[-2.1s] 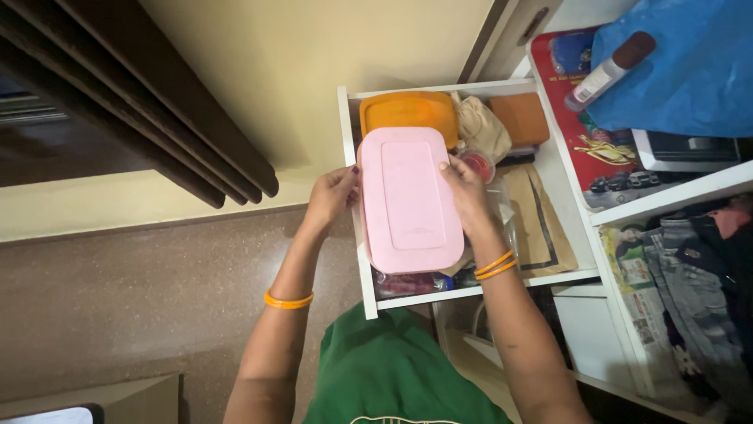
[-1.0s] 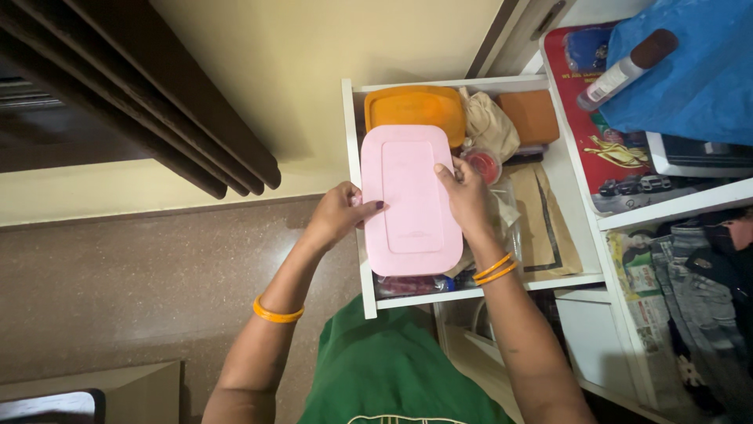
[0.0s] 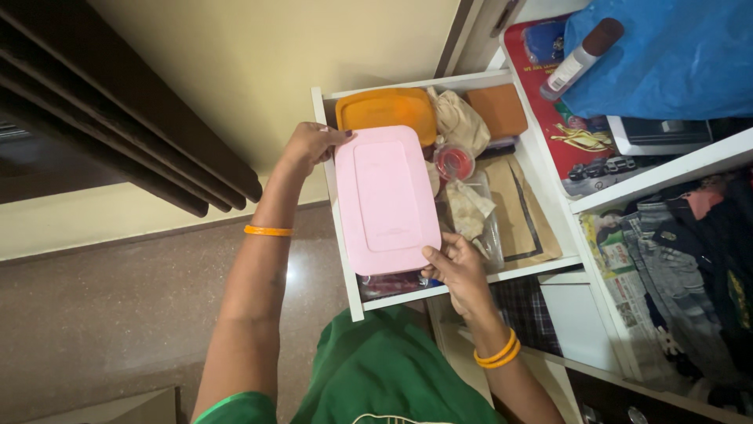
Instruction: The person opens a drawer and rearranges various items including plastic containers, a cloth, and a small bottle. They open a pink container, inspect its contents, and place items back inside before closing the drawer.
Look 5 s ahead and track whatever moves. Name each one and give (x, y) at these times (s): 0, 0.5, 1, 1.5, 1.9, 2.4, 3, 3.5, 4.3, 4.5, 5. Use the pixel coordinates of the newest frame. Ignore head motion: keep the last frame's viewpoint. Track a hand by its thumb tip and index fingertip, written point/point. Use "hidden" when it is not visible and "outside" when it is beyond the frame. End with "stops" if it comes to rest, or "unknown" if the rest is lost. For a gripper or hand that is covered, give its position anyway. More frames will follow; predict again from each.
pink-lidded plastic box: (387, 200) (389, 199) (392, 202) (394, 200) (391, 201) (392, 199) (394, 199) (391, 200) (400, 196) (402, 195) (407, 184)
left hand: (349, 134)/(336, 142) (376, 120)/(359, 125) (414, 134)/(399, 123) (396, 86)/(391, 93) (339, 234)/(338, 247) (363, 265)/(357, 275) (344, 239)/(349, 247) (354, 227)/(342, 223) (361, 210)/(371, 216) (375, 204)/(383, 213) (386, 207)/(400, 207)
right hand: (428, 249)/(435, 238) (428, 247)/(435, 236) (431, 248)/(437, 236) (434, 248)/(440, 236) (441, 187)/(440, 177) (411, 128)/(407, 134) (416, 161)/(418, 165) (419, 198)/(423, 191) (438, 203)/(431, 197) (444, 206)/(434, 201) (460, 215)/(442, 192)

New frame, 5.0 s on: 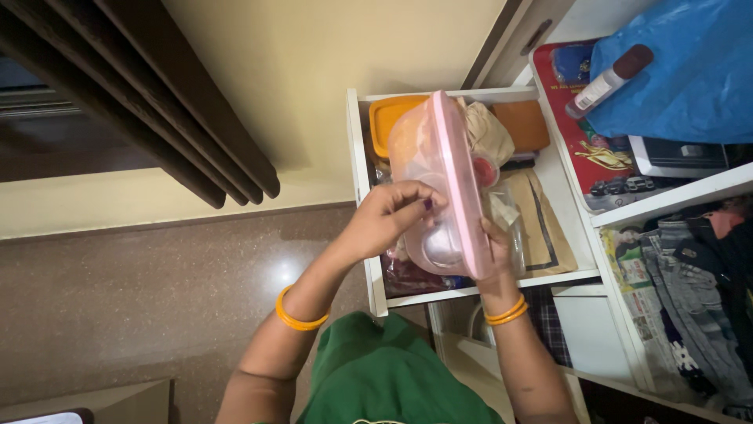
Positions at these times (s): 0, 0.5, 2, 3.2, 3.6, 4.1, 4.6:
pink-lidded plastic box: (440, 186) (469, 188) (486, 181) (444, 134) (495, 161) (580, 190) (555, 206)
cream patterned cloth: (501, 211) (501, 211) (501, 211) (501, 211) (501, 211) (501, 211) (491, 240)
left hand: (426, 205)/(440, 206) (385, 179)/(392, 157) (407, 176)/(408, 145) (419, 159)/(426, 156) (475, 198)/(470, 191) (488, 209)/(498, 197) (516, 231)/(497, 227)
right hand: (485, 220)/(467, 198) (462, 225)/(449, 199) (479, 211)/(464, 188) (642, 206)/(629, 191) (546, 225)/(540, 205) (613, 250)/(590, 228) (609, 257)/(565, 239)

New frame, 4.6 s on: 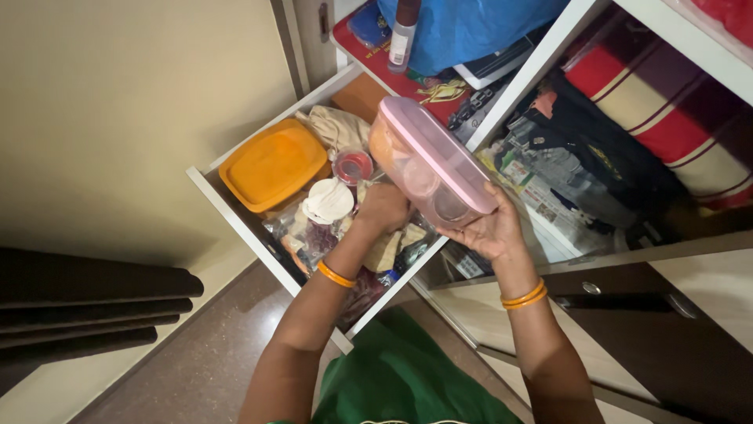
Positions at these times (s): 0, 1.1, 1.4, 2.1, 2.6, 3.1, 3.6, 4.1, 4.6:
left hand: (418, 202)/(404, 206) (414, 228)/(400, 204) (413, 229)/(402, 202) (410, 229)/(398, 204) (409, 230)/(394, 208) (411, 229)/(401, 203) (410, 228)/(401, 202) (397, 218)/(380, 174) (397, 221)/(384, 186)
right hand: (491, 183)/(457, 184) (487, 187)/(458, 191) (467, 170)/(444, 181) (448, 179)/(442, 176) (437, 185)/(478, 175) (407, 193)/(398, 162) (396, 194)/(386, 163) (412, 182)/(405, 162) (397, 212)/(397, 179)

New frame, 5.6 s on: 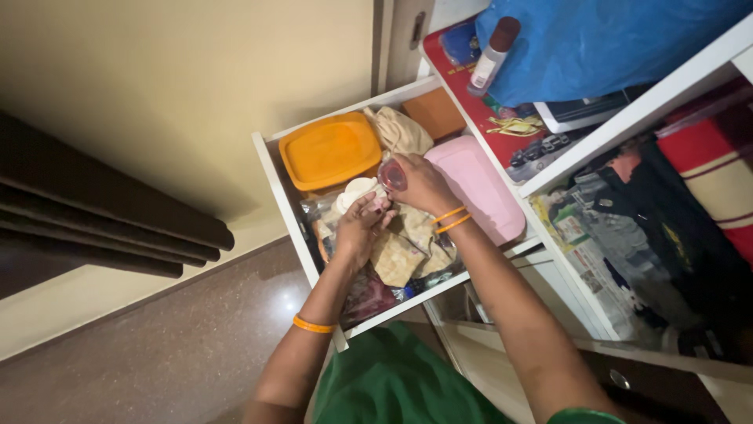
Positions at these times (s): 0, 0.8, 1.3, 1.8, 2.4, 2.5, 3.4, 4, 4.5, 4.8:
small clear round tub with red contents: (394, 175) (394, 177) (398, 174) (400, 178) (400, 178) (400, 178) (400, 178) (396, 171) (378, 183) (369, 181)
clear round lid: (392, 174) (391, 176) (397, 172) (399, 176) (399, 176) (399, 176) (399, 176) (393, 169) (378, 173) (368, 168)
cream patterned cloth: (406, 245) (406, 245) (406, 245) (415, 240) (365, 228) (358, 216) (339, 226) stops
small pink hair clip: (381, 203) (267, 191) (301, 201) hidden hidden hidden hidden (380, 196) hidden hidden
left hand: (378, 211)/(375, 194) (271, 196)/(267, 190) (304, 204)/(306, 195) (419, 254)/(414, 230) (371, 221)/(354, 217) (347, 214)/(331, 209) (386, 215)/(373, 191) (379, 204)/(378, 190) (361, 181)/(379, 169) (339, 181)/(380, 168)
right hand: (391, 195)/(395, 155) (390, 199)/(393, 155) (392, 194)/(396, 161) (421, 194)/(425, 166) (441, 232)/(450, 223) (442, 233)/(451, 223) (436, 206)/(444, 191) (388, 190)/(395, 151) (391, 175)/(389, 157) (389, 199)/(395, 174)

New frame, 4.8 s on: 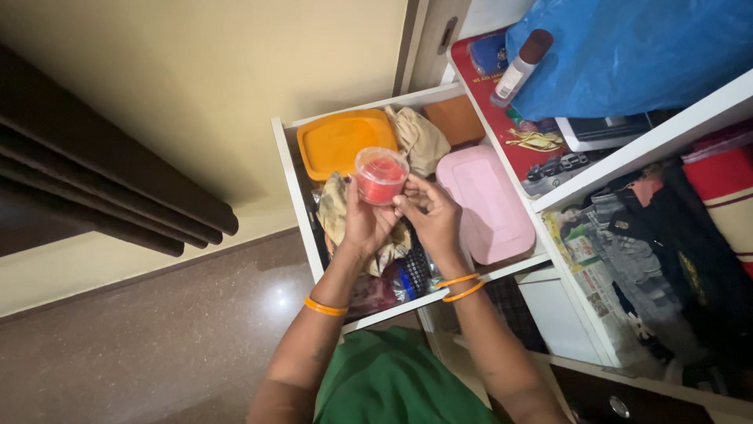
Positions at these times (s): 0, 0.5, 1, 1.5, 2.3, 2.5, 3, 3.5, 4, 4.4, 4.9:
small clear round tub with red contents: (380, 179) (381, 187) (404, 204) (405, 206) (381, 186) (382, 186) (384, 188) (386, 188) (410, 210) (401, 208) (428, 205)
clear round lid: (381, 166) (384, 177) (401, 202) (398, 203) (384, 175) (386, 175) (391, 178) (393, 179) (452, 163) (449, 174) (487, 196)
left hand: (349, 176)/(391, 168) (351, 177)/(389, 169) (376, 183)/(406, 183) (383, 196)/(400, 174) (374, 193)/(370, 166) (382, 194)/(370, 166) (390, 199)/(374, 172) (393, 200)/(373, 170) (389, 206)/(412, 187) (366, 190)/(408, 185) (381, 196)/(391, 185)
right hand: (398, 200)/(406, 175) (396, 203)/(402, 189) (394, 231)/(412, 169) (400, 235)/(402, 177) (394, 202)/(409, 194) (397, 198)/(408, 194) (400, 202)/(413, 198) (402, 203)/(412, 203) (445, 154)/(453, 164) (449, 190)/(466, 182) (474, 193)/(454, 176)

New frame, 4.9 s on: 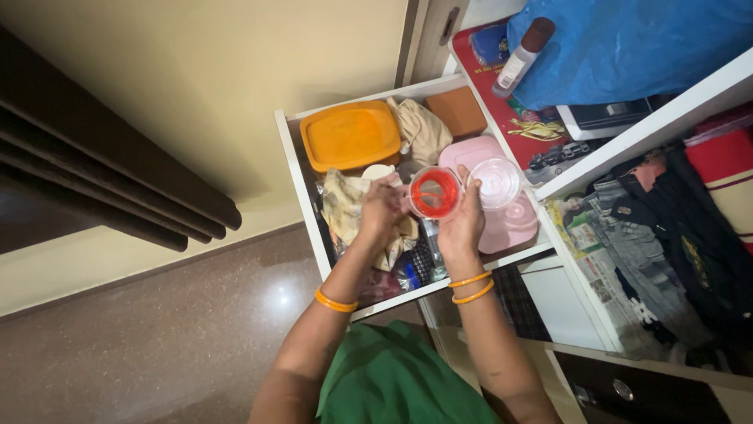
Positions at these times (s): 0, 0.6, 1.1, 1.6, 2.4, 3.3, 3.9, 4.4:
small clear round tub with red contents: (434, 194) (414, 216) (414, 221) (422, 221) (420, 217) (415, 224) (429, 229) (430, 233)
clear round lid: (493, 184) (464, 196) (458, 199) (463, 199) (463, 188) (435, 212) (433, 213) (431, 219)
small pink hair clip: (398, 188) hidden hidden hidden (423, 216) (420, 219) hidden hidden
left hand: (386, 187)/(395, 176) (405, 203)/(410, 164) (406, 214)/(418, 163) (416, 229)/(431, 196) (423, 249)/(407, 191) (425, 255)/(410, 197) (428, 256)/(413, 189) (435, 257)/(428, 206)
right hand: (480, 181)/(459, 165) (452, 198)/(436, 184) (446, 199)/(428, 187) (449, 201)/(429, 193) (437, 212)/(441, 178) (429, 228)/(434, 190) (428, 257)/(440, 204) (431, 260)/(444, 204)

